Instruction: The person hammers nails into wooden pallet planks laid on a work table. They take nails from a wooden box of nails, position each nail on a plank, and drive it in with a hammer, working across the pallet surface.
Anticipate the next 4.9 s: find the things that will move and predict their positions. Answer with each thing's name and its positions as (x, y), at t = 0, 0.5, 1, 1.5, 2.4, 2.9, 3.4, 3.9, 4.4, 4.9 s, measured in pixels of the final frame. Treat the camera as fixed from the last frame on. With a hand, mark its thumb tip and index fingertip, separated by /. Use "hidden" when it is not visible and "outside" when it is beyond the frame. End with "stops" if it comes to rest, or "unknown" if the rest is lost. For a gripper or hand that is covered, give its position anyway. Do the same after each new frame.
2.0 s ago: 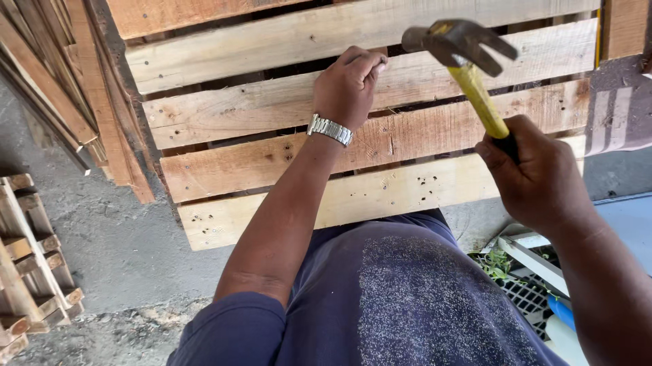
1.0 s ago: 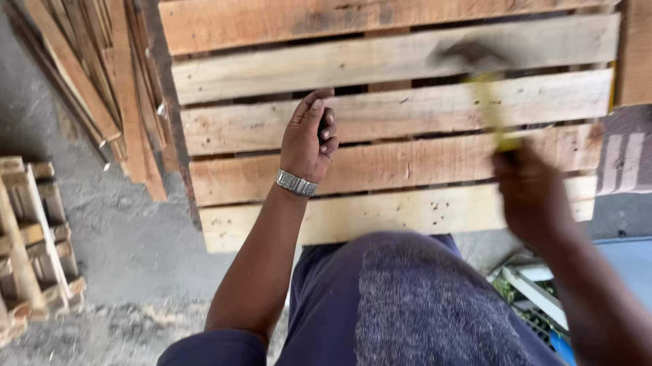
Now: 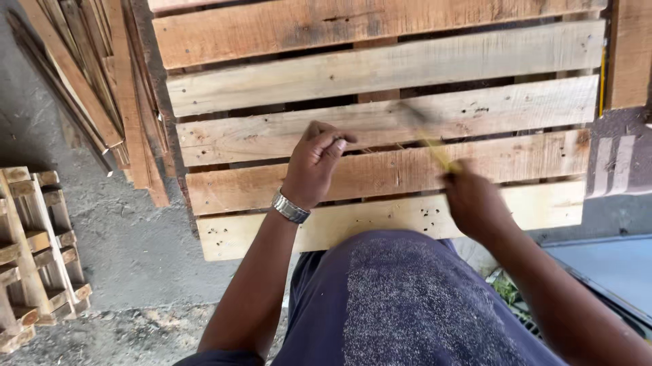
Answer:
claw hammer with yellow and black handle: (433, 148) (424, 124) (448, 138) (504, 133) (606, 235) (411, 163) (527, 53) (464, 59) hidden hidden
handful of dark nails: (341, 142) (348, 129) (381, 133) (378, 133) (313, 167) (326, 95) (390, 54) (391, 57) (318, 97) (320, 176)
left hand: (343, 143)/(351, 141) (357, 127)/(357, 121) (381, 133)/(386, 129) (378, 134)/(379, 123) (308, 173)/(310, 158) (340, 84)/(346, 80) (394, 55)/(393, 54) (393, 57)/(389, 60) (312, 77)/(317, 64) (313, 165)/(318, 157)
right hand: (449, 166)/(449, 176) (452, 172)/(463, 177) (468, 191)/(472, 195) (485, 196)/(480, 205) (550, 234)/(530, 205) (437, 200)/(445, 203) (511, 149)/(508, 150) (478, 130)/(482, 142) (560, 118)/(554, 126) (531, 119)/(523, 122)

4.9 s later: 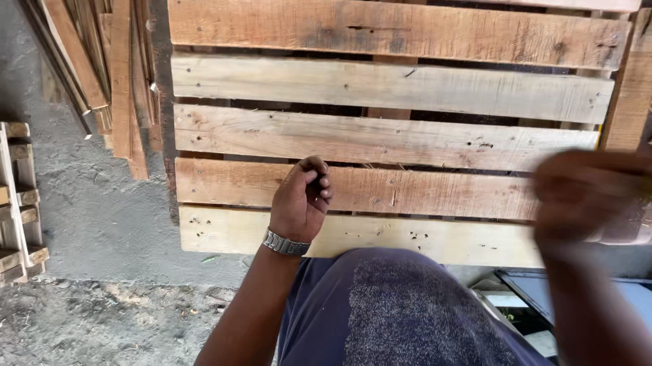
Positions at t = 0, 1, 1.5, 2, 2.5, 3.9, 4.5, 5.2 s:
claw hammer with yellow and black handle: hidden (452, 108) (493, 124) (468, 107) hidden (430, 136) (499, 80) hidden
handful of dark nails: (316, 183) (323, 145) (394, 90) (388, 89) (286, 168) (300, 158) (416, 9) outside
left hand: (311, 171)/(317, 163) (307, 145)/(326, 150) (398, 90)/(396, 90) (399, 92)/(396, 90) (281, 162)/(277, 139) (304, 157)/(306, 154) (422, 11)/(418, 7) outside
right hand: (542, 169)/(531, 169) (461, 168)/(468, 180) (473, 192)/(480, 205) (474, 173)/(475, 190) (500, 186)/(498, 196) (442, 198)/(451, 208) (482, 160)/(490, 173) (567, 97)/(563, 121)

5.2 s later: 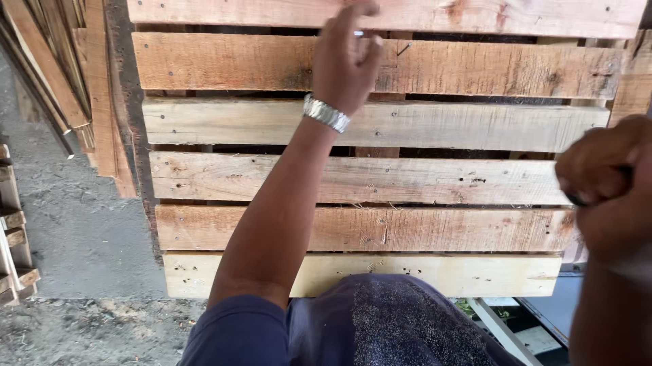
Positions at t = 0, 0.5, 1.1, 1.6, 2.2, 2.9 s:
claw hammer with yellow and black handle: hidden hidden (458, 103) (455, 139) (439, 191) (427, 190)
handful of dark nails: (362, 36) (320, 36) (301, 25) (279, 48) (296, 153) (368, 72)
left hand: (370, 34)/(370, 13) (317, 35)/(323, 30) (297, 28)/(302, 31) (286, 55)/(284, 41) (302, 153)/(298, 148) (385, 72)/(381, 70)
right hand: (557, 143)/(553, 165) (507, 140)/(506, 152) (457, 175)/(467, 182) (445, 216)/(463, 229) (442, 250)/(460, 264) (431, 239)/(435, 245)

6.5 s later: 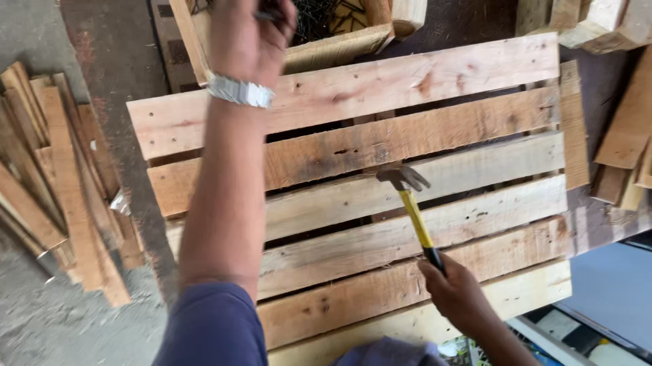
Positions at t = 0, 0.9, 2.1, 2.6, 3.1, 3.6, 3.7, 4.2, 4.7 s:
claw hammer with yellow and black handle: (413, 211) (459, 132) (605, 61) (611, 73) (605, 120) (599, 164) (499, 118) (428, 147) (536, 221)
slatted wooden pallet: (379, 217) (379, 217) (379, 217) (379, 217) (379, 217) (379, 217) (379, 217) (379, 217) (400, 209)
handful of dark nails: (269, 14) (373, 68) (314, 49) (313, 48) (315, 43) (316, 45) (316, 55) (287, 62) (463, 134)
left hand: outside (377, 71)/(375, 70) (325, 49)/(333, 36) (306, 42)/(318, 47) (313, 44)/(325, 48) (309, 36)/(318, 55) (310, 35)/(318, 57) (289, 37)/(288, 36) (473, 137)/(471, 126)
right hand: (427, 269)/(432, 284) (469, 201)/(465, 203) (530, 141)/(520, 153) (537, 139)/(531, 147) (533, 125)/(527, 122) (542, 127)/(532, 116) (466, 148)/(470, 144) (455, 204)/(461, 205) (548, 271)/(551, 277)

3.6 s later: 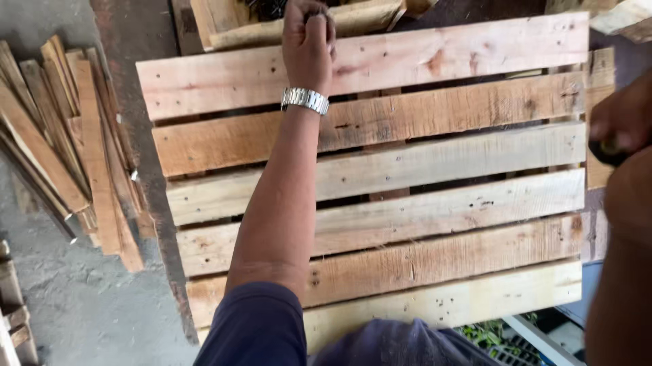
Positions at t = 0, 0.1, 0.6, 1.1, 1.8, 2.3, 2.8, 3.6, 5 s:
claw hammer with yellow and black handle: (609, 147) (508, 99) (433, 129) (548, 219) (621, 123) outside outside hidden outside
slatted wooden pallet: (385, 193) (385, 193) (385, 193) (401, 193) (384, 191) stops
handful of dark nails: (322, 16) (323, 27) (293, 34) (472, 118) (549, 32) (551, 39) (495, 26) (510, 167) (528, 51)
left hand: (315, 6)/(324, 27) (317, 5)/(325, 29) (296, 8)/(296, 7) (483, 121)/(481, 109) (555, 35)/(554, 31) (558, 38)/(552, 35) (495, 19)/(494, 33) (509, 161)/(507, 156) (540, 47)/(528, 58)
right hand: (549, 104)/(541, 95) (470, 129)/(476, 127) (457, 191)/(465, 193) (556, 271)/(558, 279) (637, 185)/(629, 183) outside outside outside outside

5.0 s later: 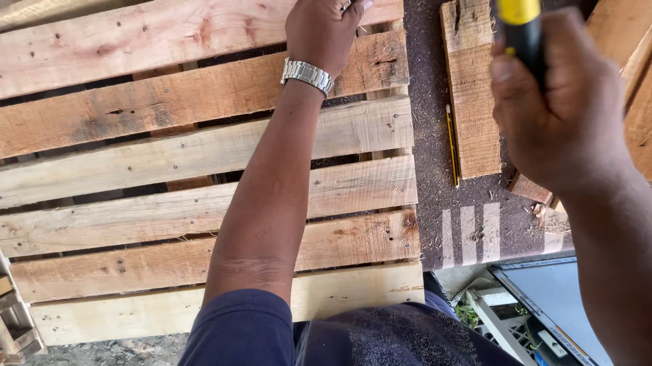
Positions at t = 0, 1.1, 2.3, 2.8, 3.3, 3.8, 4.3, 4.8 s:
claw hammer with yellow and black handle: (520, 10) hidden (438, 56) (493, 152) (618, 88) (545, 89) (494, 89) (457, 90)
handful of dark nails: (354, 5) (267, 168) (341, 232) (368, 60) (374, 65) (317, 57) (284, 241) (311, 200)
left hand: outside/(360, 14) (268, 167)/(274, 154) (336, 224)/(344, 218) (383, 64)/(380, 64) (385, 66)/(381, 62) (325, 67)/(339, 56) (275, 224)/(286, 217) (312, 203)/(327, 201)
right hand: (500, 68)/(504, 66) (524, 35)/(535, 60) (464, 132)/(474, 131) (487, 209)/(498, 217) (534, 164)/(535, 162) (583, 154)/(578, 149) (519, 131)/(519, 129) (488, 163)/(496, 169)

